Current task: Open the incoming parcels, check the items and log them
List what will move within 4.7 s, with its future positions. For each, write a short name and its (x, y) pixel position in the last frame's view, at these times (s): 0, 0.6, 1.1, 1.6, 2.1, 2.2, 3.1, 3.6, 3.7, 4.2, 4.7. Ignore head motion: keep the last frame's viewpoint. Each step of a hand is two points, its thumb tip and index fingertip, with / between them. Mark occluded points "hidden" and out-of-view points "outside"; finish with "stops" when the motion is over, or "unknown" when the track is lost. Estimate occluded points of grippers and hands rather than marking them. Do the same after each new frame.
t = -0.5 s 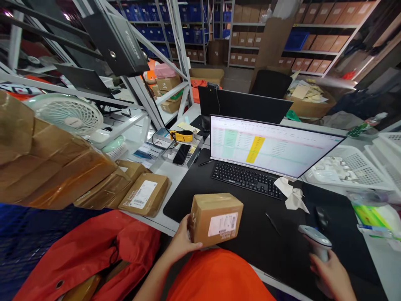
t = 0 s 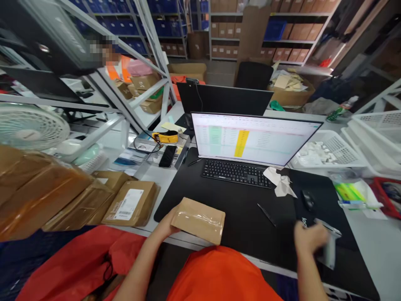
brown cardboard parcel with beauty logo: (199, 221) (199, 222) (200, 224) (198, 223) (199, 221) (199, 221) (200, 224) (202, 224) (203, 227) (204, 231) (200, 232)
grey handheld barcode scanner: (315, 237) (326, 241) stops
thin black pen-style cutter: (266, 215) (266, 215) (266, 215) (265, 215) (263, 216) (262, 217) (191, 235) (248, 220) (252, 228) (249, 227) (247, 226)
left hand: (183, 225)/(185, 204) (187, 237)/(199, 219) (193, 236)/(200, 219) (192, 235)/(199, 220) (195, 235)/(194, 226) (196, 235)/(195, 226) (199, 239)/(194, 238) (199, 227)/(203, 227) (201, 226)/(203, 232) (201, 234)/(204, 235) (201, 246)/(196, 245)

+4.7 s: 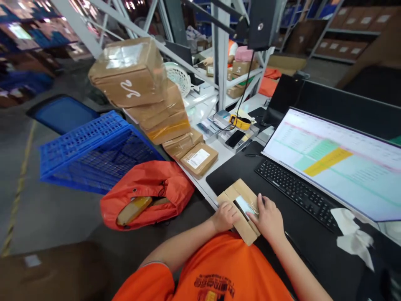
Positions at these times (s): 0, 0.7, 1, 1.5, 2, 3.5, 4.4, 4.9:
brown cardboard parcel with beauty logo: (242, 211) (250, 207) (271, 221) (275, 222) (276, 221) (247, 234) (258, 239) (258, 233)
thin black pen-style cutter: (293, 243) (293, 243) (293, 243) (305, 246) (288, 234) (236, 222) stops
left hand: (238, 220)/(234, 217) (246, 222)/(238, 213) (252, 206)/(256, 194) (256, 211)/(260, 201) (257, 212)/(259, 202) (264, 218)/(255, 212) (261, 216)/(253, 215) (262, 209)/(257, 212)
right hand: (251, 207)/(258, 194) (255, 205)/(256, 194) (302, 234)/(304, 226) (312, 264)/(305, 252) (290, 240)/(287, 229) (246, 228)/(242, 218) stops

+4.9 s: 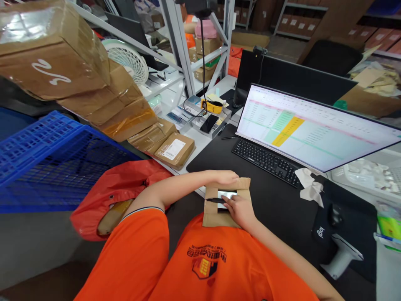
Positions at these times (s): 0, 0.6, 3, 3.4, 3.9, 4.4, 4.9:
brown cardboard parcel with beauty logo: (226, 202) (228, 203) (219, 164) stops
grey handheld barcode scanner: (343, 256) (343, 256) (343, 256) (343, 256) (343, 256) (343, 252) (298, 222)
thin black pen-style cutter: (216, 201) (277, 198) hidden hidden (289, 209) stops
pale blue-white product box: (226, 199) (226, 199) (292, 194) (258, 199) (264, 201) (260, 187) (249, 170)
left hand: (239, 184)/(235, 188) (238, 181)/(236, 180) (200, 186)/(193, 184) (233, 188)/(241, 191) (252, 203)/(253, 196) (250, 200)/(243, 184) (245, 189)/(233, 173)
right hand: (226, 204)/(223, 196) (277, 204)/(277, 200) (300, 218)/(293, 215) (280, 216)/(273, 211) (309, 221)/(325, 218) (328, 243)/(332, 249) (288, 229)/(283, 225)

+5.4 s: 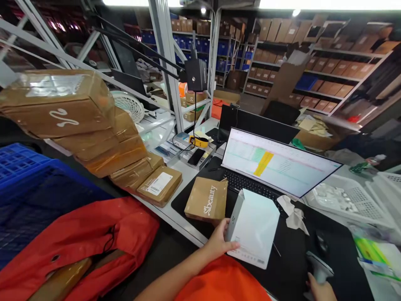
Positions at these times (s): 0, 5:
left hand: (240, 248)/(234, 224) (164, 202)/(165, 206)

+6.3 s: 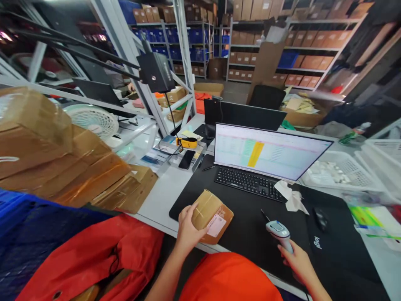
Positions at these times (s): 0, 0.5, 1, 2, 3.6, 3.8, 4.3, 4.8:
small brown cardboard parcel with white label: (211, 217) (225, 207) (227, 199) (224, 199) (226, 208) stops
grey handheld barcode scanner: (281, 237) (332, 258) (332, 262) (329, 264) (344, 269) stops
left hand: (204, 226)/(197, 203) (217, 214)/(216, 194) (223, 206)/(218, 188) (219, 190)/(211, 181) (220, 223)/(226, 205) (222, 223)/(225, 206) (225, 224)/(225, 204) (220, 218)/(223, 208)
right hand: (280, 246)/(280, 245) (325, 256)/(335, 260) (268, 198)/(262, 191) (321, 258)/(324, 262) (311, 214)/(322, 210) (313, 215)/(320, 211) (316, 215)/(320, 211) (276, 224)/(277, 222)

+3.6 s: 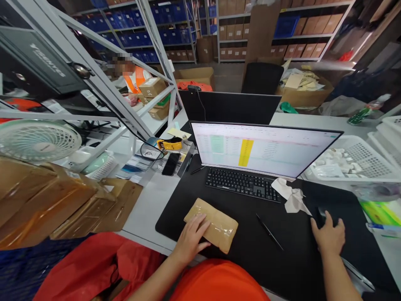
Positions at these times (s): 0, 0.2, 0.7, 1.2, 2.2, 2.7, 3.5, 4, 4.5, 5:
small brown cardboard parcel with white label: (212, 225) (212, 226) (212, 226) (212, 225) (205, 230) (210, 227) (208, 227) (212, 224) (211, 228) (210, 230)
thin black pen-style cutter: (269, 232) (269, 232) (269, 232) (267, 229) (193, 217) (238, 241) (271, 246) stops
left hand: (206, 242)/(211, 222) (208, 242)/(210, 222) (211, 243)/(210, 221) (204, 239)/(205, 228) (204, 239)/(202, 231) (205, 239)/(203, 233) (203, 235)/(207, 231) (203, 240)/(206, 236) (198, 246)/(209, 231) (206, 240)/(201, 244)
right hand: (315, 218)/(327, 213) (317, 218)/(325, 213) (320, 219)/(325, 213) (273, 235)/(275, 230) (202, 223)/(199, 215) (251, 253)/(239, 238) (214, 229)/(215, 213) (220, 208)/(218, 208) (216, 221)/(211, 208) (216, 218)/(214, 208)

